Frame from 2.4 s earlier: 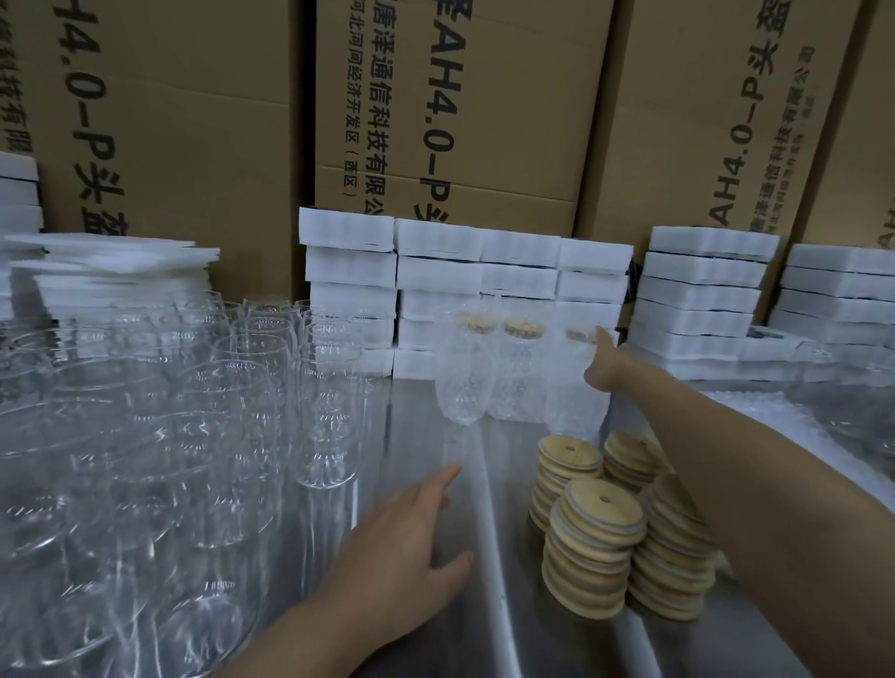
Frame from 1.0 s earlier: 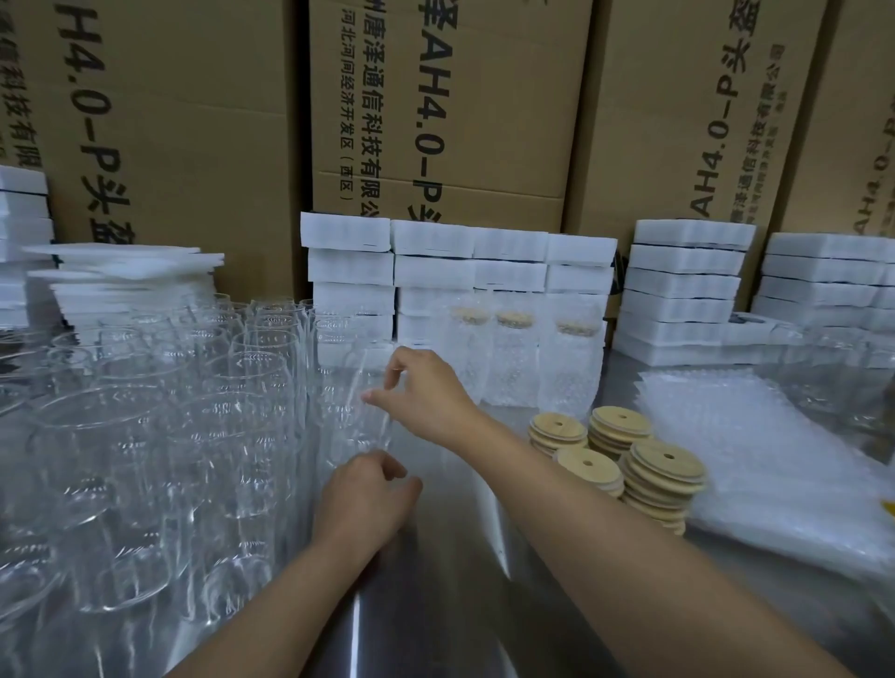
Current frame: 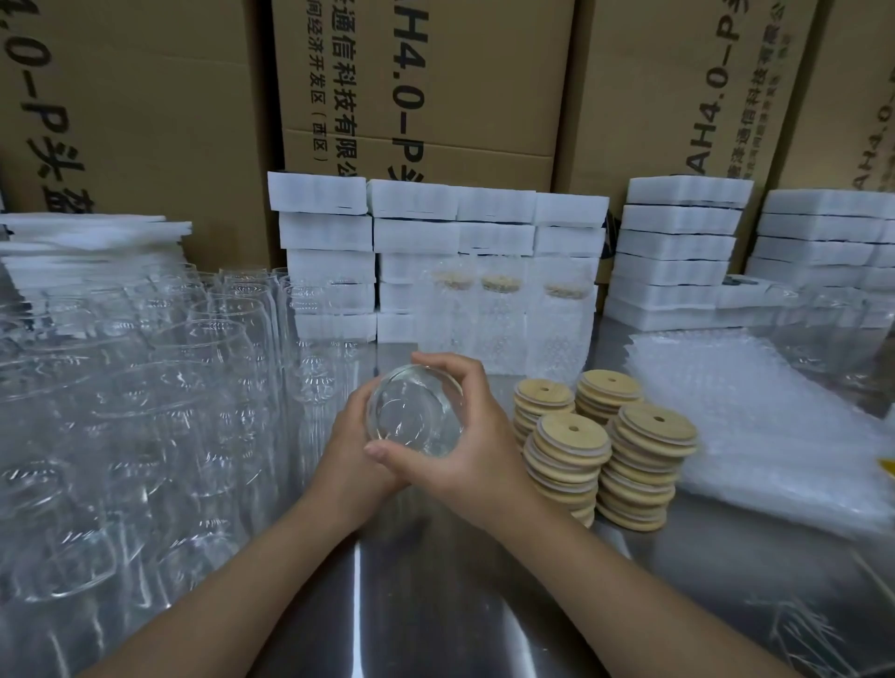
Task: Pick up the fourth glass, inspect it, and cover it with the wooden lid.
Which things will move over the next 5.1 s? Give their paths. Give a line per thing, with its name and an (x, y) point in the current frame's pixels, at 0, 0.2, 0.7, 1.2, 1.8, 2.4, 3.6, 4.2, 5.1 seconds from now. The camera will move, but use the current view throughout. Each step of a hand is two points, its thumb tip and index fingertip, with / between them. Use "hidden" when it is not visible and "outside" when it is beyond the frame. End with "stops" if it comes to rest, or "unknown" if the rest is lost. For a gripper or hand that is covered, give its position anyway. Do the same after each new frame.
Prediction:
clear can-shaped glass: (414, 412) (421, 415) (427, 420) (404, 401) (412, 404) (404, 396) (426, 404) (429, 414) (409, 399)
left hand: (424, 455)/(402, 384) (433, 457)/(399, 376) (459, 476)/(406, 382) (451, 457)/(399, 380) (433, 452)/(378, 362) (421, 390)/(402, 379) (387, 391)/(469, 423) (386, 392)/(452, 415) (404, 389)/(430, 373)
right hand: (364, 453)/(412, 358) (371, 440)/(428, 364) (415, 372)/(438, 372) (443, 397)/(429, 335) (389, 409)/(432, 356) (464, 365)/(439, 341) (391, 422)/(426, 352) (406, 390)/(438, 361) (430, 378)/(430, 345)

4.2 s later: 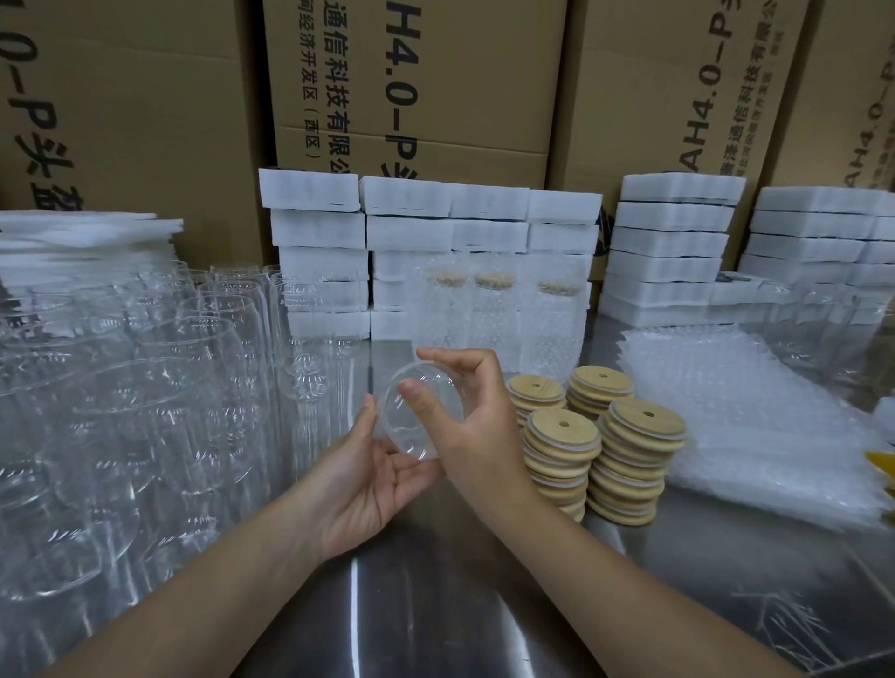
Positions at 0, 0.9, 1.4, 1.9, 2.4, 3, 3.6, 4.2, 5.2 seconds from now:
clear can-shaped glass: (420, 410) (398, 395) (418, 392) (424, 399) (433, 396) (437, 391) (372, 386) (390, 390) (406, 386)
round wooden lid: (564, 428) (564, 428) (564, 428) (564, 428) (564, 428) (564, 428) (564, 428) (553, 428) (428, 334)
left hand: (376, 389)/(443, 411) (393, 384)/(421, 369) (401, 388)/(406, 375) (441, 408)/(405, 359) (436, 421)/(410, 361) (403, 391)/(428, 367) (408, 395)/(373, 353) (428, 430)/(367, 361) (437, 448)/(376, 362)
right hand: (395, 386)/(427, 357) (420, 374)/(419, 341) (433, 361)/(453, 314) (424, 368)/(456, 321) (427, 373)/(457, 325) (426, 356)/(458, 329) (449, 370)/(460, 347) (532, 462)/(519, 392) (425, 348)/(427, 305)

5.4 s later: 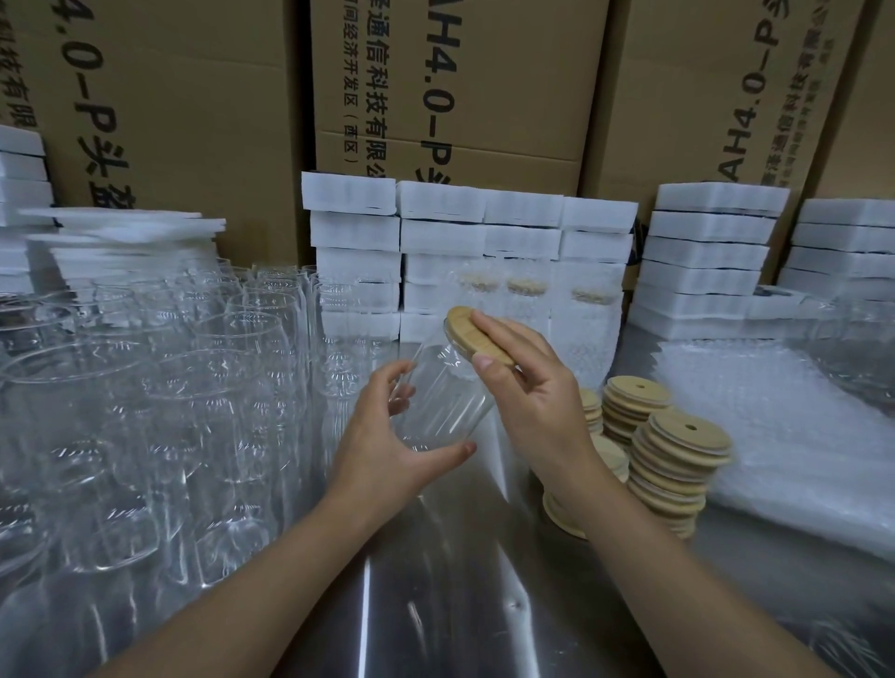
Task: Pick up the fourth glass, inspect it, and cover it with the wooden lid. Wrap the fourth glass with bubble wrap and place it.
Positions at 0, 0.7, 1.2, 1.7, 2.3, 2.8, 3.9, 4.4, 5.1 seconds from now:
clear can-shaped glass: (445, 390) (440, 395) (419, 393) (397, 373) (390, 359) (392, 372) (445, 379) (495, 371) (498, 378)
round wooden lid: (478, 338) (456, 321) (426, 312) (393, 287) (383, 274) (349, 277) (459, 316) (562, 315) (530, 314)
bubble wrap bag: hidden hidden (754, 400) (624, 274) (466, 434) (451, 457) (471, 446) (478, 426) (468, 433)
left hand: (479, 454)/(417, 360) (480, 435)/(411, 356) (459, 413)/(391, 352) (449, 398)/(367, 332) (451, 391)/(356, 317) (438, 387)/(378, 330) (485, 436)/(417, 341) (455, 396)/(400, 340) (436, 374)/(413, 329)
right hand: (470, 354)/(472, 311) (606, 270)/(581, 250) (746, 390)/(768, 405) (562, 290)/(569, 300) (427, 476)/(425, 462) (454, 444)/(461, 428) (501, 372)/(463, 361) (478, 385)/(523, 338) (455, 395)/(518, 344)

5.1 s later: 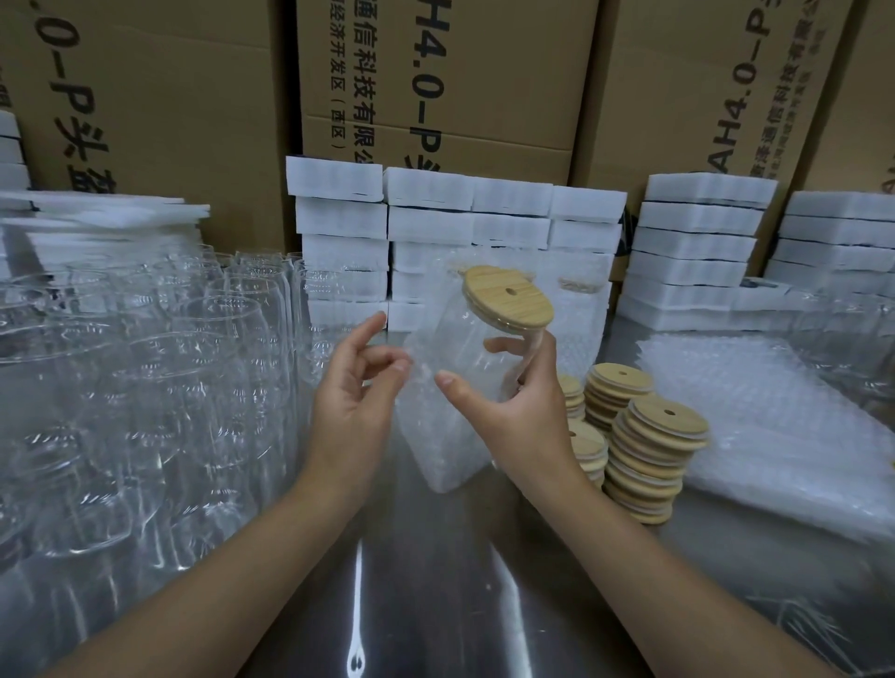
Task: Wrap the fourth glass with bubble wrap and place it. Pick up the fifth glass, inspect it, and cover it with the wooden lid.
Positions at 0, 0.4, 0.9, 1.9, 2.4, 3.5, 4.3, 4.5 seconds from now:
clear can-shaped glass: (477, 362) (464, 368) (398, 405) (436, 330) (524, 333) stops
round wooden lid: (508, 296) (499, 287) (362, 325) (466, 259) (538, 282) stops
bubble wrap bag: (445, 417) (444, 417) (401, 397) (430, 319) (522, 327) stops
clear can-shaped glass: (326, 327) (326, 327) (326, 327) (326, 327) (326, 327) (315, 321) (411, 309) (416, 359)
left hand: (415, 358)/(392, 313) (488, 458)/(397, 323) (410, 361)/(334, 304) (468, 428)/(369, 319) (460, 461)/(453, 418) (457, 465)/(453, 439) (432, 426)/(355, 347) (454, 430)/(382, 341)
right hand: (434, 379)/(498, 329) (438, 375)/(489, 308) (386, 473)/(421, 343) (422, 305)/(476, 245) (507, 310)/(559, 273) (321, 317)/(326, 253) (392, 301)/(427, 313) (384, 371)/(427, 379)

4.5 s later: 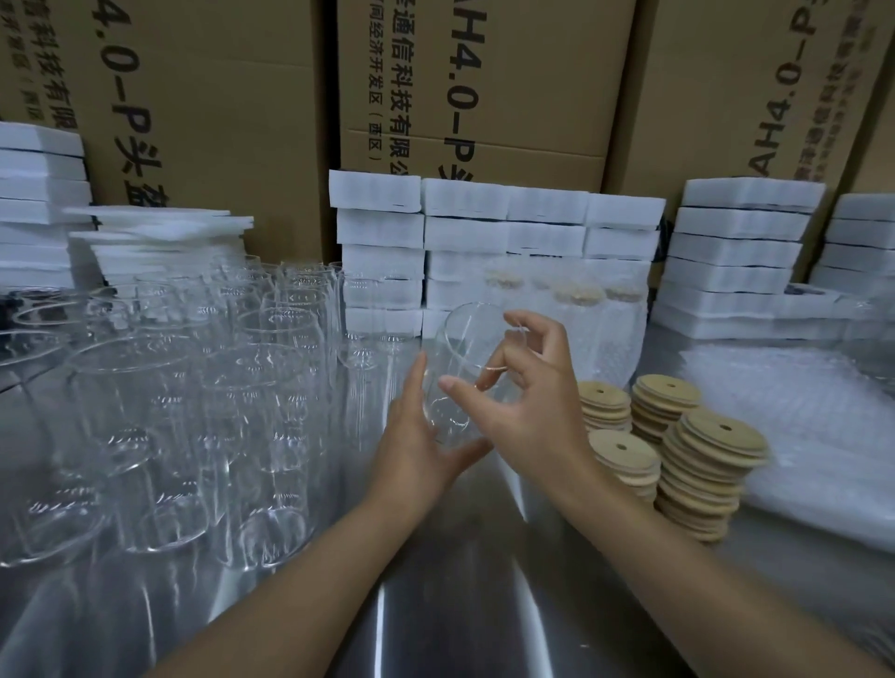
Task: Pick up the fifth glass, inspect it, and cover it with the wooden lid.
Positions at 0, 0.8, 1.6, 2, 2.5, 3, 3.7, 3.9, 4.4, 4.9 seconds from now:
clear can-shaped glass: (468, 370) (469, 397) (481, 406) (468, 389) (456, 381) (467, 408) (491, 403) (499, 409) (496, 408) (488, 413)
left hand: (502, 441)/(429, 351) (485, 435)/(446, 366) (510, 458)/(465, 365) (499, 442)/(445, 357) (500, 415)/(439, 363) (413, 366)/(482, 398) (441, 380)/(525, 450) (444, 385)/(514, 451) (446, 385)/(514, 452) (451, 394)/(497, 426)
right hand: (439, 383)/(480, 390) (443, 431)/(478, 338) (521, 363)/(494, 353) (470, 407)/(492, 335) (505, 372)/(502, 339) (501, 381)/(477, 357) (451, 419)/(486, 351) (464, 400)/(496, 357) (500, 371)/(498, 356) (508, 375)/(478, 382)

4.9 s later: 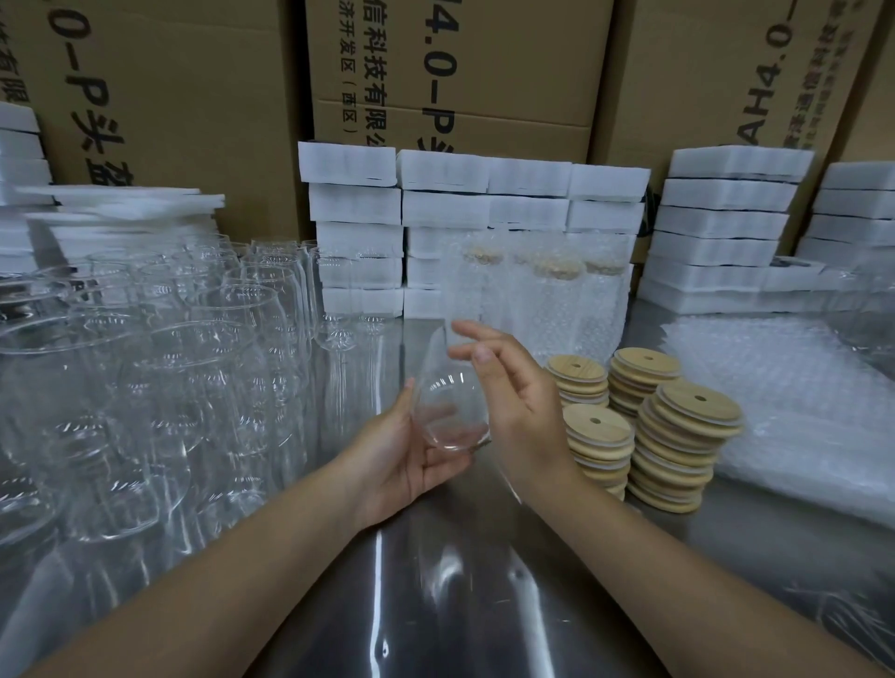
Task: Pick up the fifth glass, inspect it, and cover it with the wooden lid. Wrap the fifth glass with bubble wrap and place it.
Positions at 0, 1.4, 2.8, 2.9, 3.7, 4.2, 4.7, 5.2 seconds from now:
clear can-shaped glass: (453, 389) (477, 372) (411, 368) (410, 367) (461, 374) (456, 379) (454, 382) (453, 369)
round wooden lid: (576, 369) (576, 369) (567, 371) (568, 370) (506, 295) (490, 315) (489, 322) (477, 298)
left hand: (421, 372)/(472, 403) (493, 436)/(454, 341) (452, 384)/(403, 336) (463, 380)/(397, 335) (492, 442)/(440, 341) (489, 442)/(438, 343) (488, 441)/(434, 345) (494, 421)/(430, 333)
right hand: (474, 349)/(443, 357) (471, 334)/(515, 299) (530, 355)/(574, 344) (536, 363)/(575, 348) (494, 296)/(489, 276) (477, 320)/(469, 282) (472, 332)/(468, 293) (531, 283)/(501, 258)

